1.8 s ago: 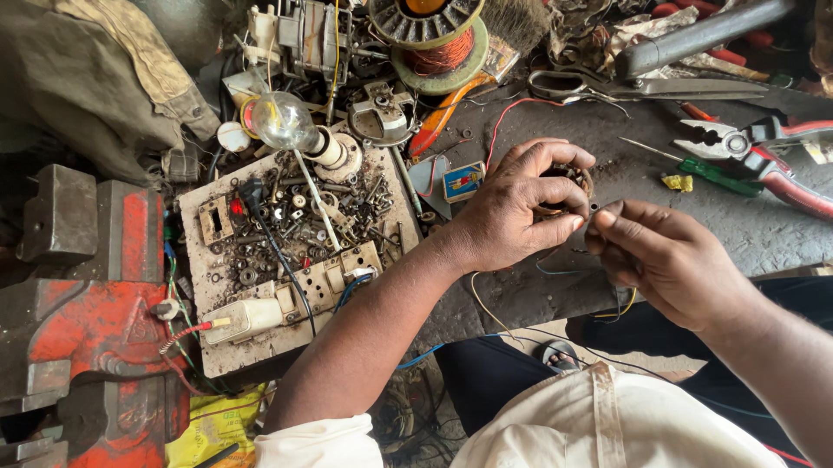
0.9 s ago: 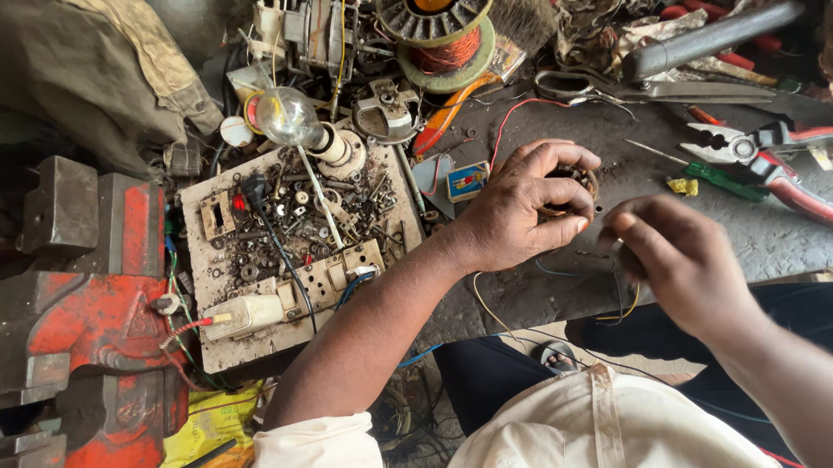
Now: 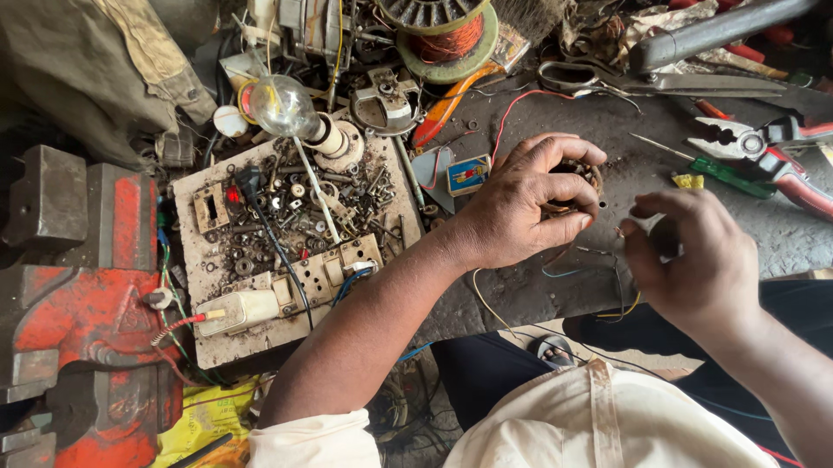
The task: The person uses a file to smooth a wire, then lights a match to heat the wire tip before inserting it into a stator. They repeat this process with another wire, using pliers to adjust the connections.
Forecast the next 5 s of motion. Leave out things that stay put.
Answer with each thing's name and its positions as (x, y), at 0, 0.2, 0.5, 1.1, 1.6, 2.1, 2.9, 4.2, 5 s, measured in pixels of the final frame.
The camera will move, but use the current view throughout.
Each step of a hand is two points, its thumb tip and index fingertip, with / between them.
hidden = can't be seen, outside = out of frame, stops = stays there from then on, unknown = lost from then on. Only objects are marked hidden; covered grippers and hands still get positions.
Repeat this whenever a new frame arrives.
left hand: (583, 224)/(587, 212) (582, 224)/(586, 210) (582, 223)/(585, 211) (583, 226)/(587, 211) (579, 224)/(583, 210) (581, 224)/(582, 211) (580, 226)/(584, 211) (576, 227)/(576, 215) (517, 169)/(518, 139)
right hand: (626, 222)/(640, 206) (603, 234)/(616, 220) (609, 230)/(607, 224) (612, 231)/(618, 224) (606, 231)/(625, 221) (627, 223)/(617, 221) (606, 239)/(610, 234) (603, 229)/(606, 222) unknown

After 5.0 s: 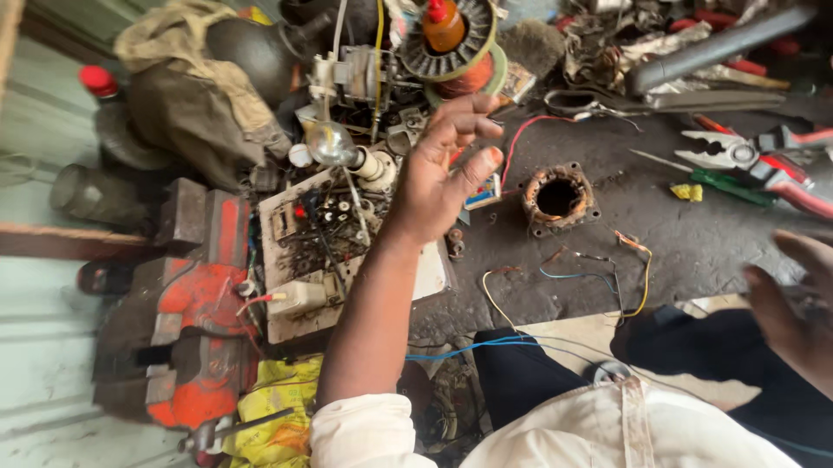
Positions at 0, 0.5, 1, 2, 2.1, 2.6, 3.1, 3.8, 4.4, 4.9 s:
short red wire: hidden hidden hidden (675, 380) (678, 391) (682, 394) (650, 398) (636, 403) (630, 392) (614, 370)
left hand: (502, 163)/(503, 141) (460, 204)/(455, 184) (485, 232)/(477, 227) (680, 421)/(669, 384) (679, 423)/(671, 394) (688, 432)/(667, 410) (650, 425)/(631, 413) (629, 427)/(616, 408) (625, 408)/(620, 399) (597, 393)/(595, 382)

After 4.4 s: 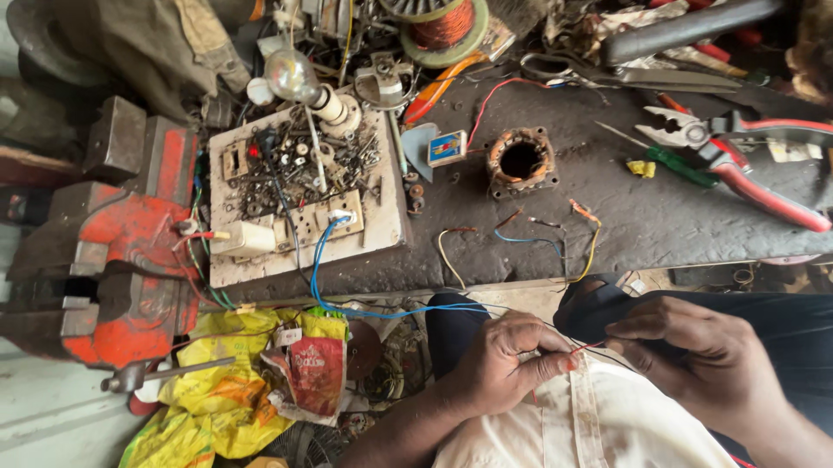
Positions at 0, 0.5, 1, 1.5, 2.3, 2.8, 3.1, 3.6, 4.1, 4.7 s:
short red wire: (578, 350) (564, 328) (546, 340) (530, 377) (569, 374) (571, 375) (572, 376) (556, 351) (539, 324) (548, 319)
left hand: (572, 364)/(568, 356) (546, 350)/(544, 339) (554, 346)/(541, 335) (529, 382)/(526, 370) (556, 385)/(553, 367) (552, 379)/(546, 369) (572, 388)/(566, 373) (566, 380)/(560, 370) (536, 334)/(529, 322) (537, 329)/(534, 314)
right hand: (622, 352)/(619, 334) (632, 338)/(628, 316) (569, 393)/(555, 374) (592, 384)/(588, 371) (577, 392)/(583, 377) (637, 360)/(639, 351) (600, 411)/(583, 379) (670, 328)/(665, 298) (631, 140)/(627, 116) (637, 93)/(636, 74)

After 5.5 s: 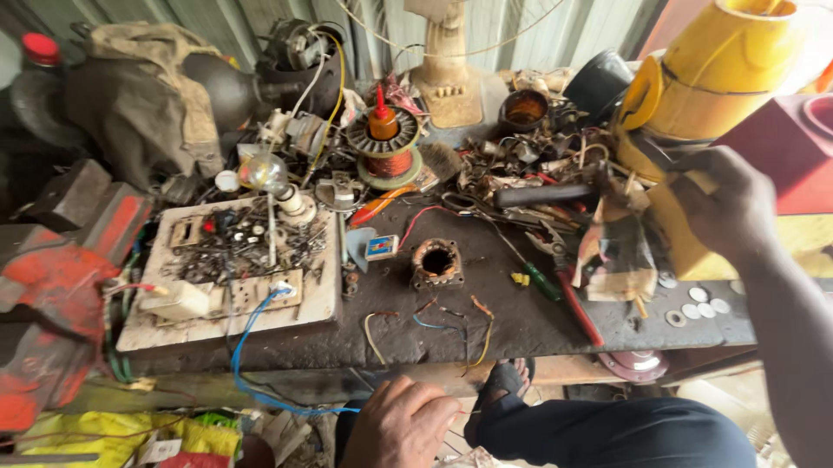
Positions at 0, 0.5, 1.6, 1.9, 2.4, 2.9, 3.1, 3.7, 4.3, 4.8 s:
short red wire: hidden hidden (515, 400) (522, 389) (524, 394) (502, 399) (485, 377) (455, 243) (473, 257) (478, 270)
flat dark metal file: (655, 153) outside (580, 462) (576, 464) outside outside hidden hidden hidden hidden
left hand: (452, 423)/(453, 410) (505, 464)/(520, 440) outside/(551, 442) outside/(556, 445) outside/(555, 449) (517, 460)/(534, 438) (475, 387)/(476, 370) (452, 252)/(451, 242) (464, 254)/(463, 244) (466, 259)/(466, 251)
right hand: (681, 176)/(691, 166) (577, 454)/(574, 417) outside/(561, 451) outside/(559, 463) outside/(609, 440) outside/(571, 448) (595, 416)/(611, 402) (551, 274)/(560, 251) (487, 284)/(489, 270) (504, 288)/(501, 280)

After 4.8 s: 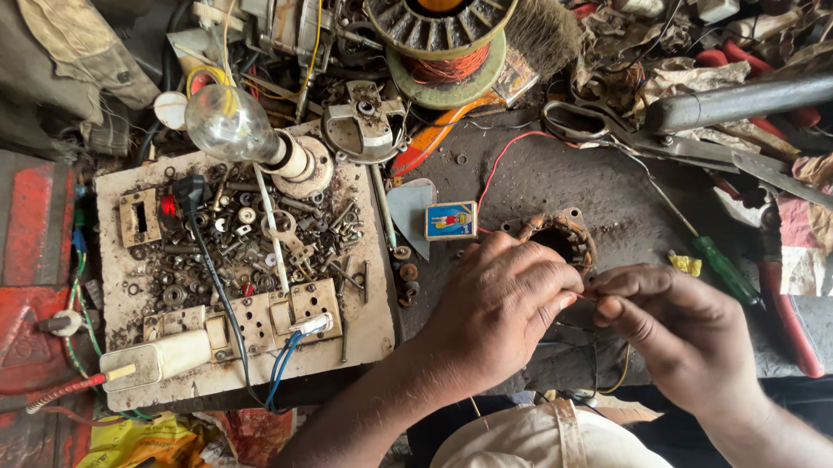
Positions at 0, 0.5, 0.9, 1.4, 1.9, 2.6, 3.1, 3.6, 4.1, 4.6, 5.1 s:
short red wire: (581, 295) (579, 294) (581, 295) (583, 296) (582, 297) (588, 296) (575, 308) (583, 280) (587, 298) (480, 231) (488, 227)
right hand: (613, 310)/(607, 293) (621, 295)/(608, 283) (619, 294)/(605, 284) (617, 288)/(602, 282) (614, 292)/(603, 283) (597, 309)/(597, 291) (587, 325)/(586, 305) (602, 294)/(600, 274) (595, 322)/(599, 308) (600, 310)/(602, 296) (603, 296)/(600, 279)

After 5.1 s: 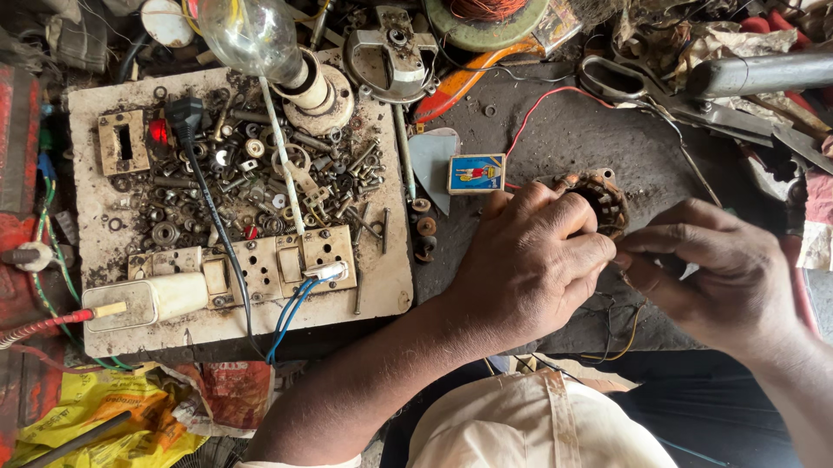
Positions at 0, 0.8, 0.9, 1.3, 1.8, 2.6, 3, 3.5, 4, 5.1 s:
right hand: (622, 266)/(623, 248) (620, 287)/(626, 275) (630, 281)/(637, 273) (624, 270)/(640, 254) (624, 270)/(633, 259) (632, 269)/(626, 258) (632, 274)/(633, 268) (627, 265)/(640, 253) (639, 259)/(637, 268) (657, 267)/(647, 255)

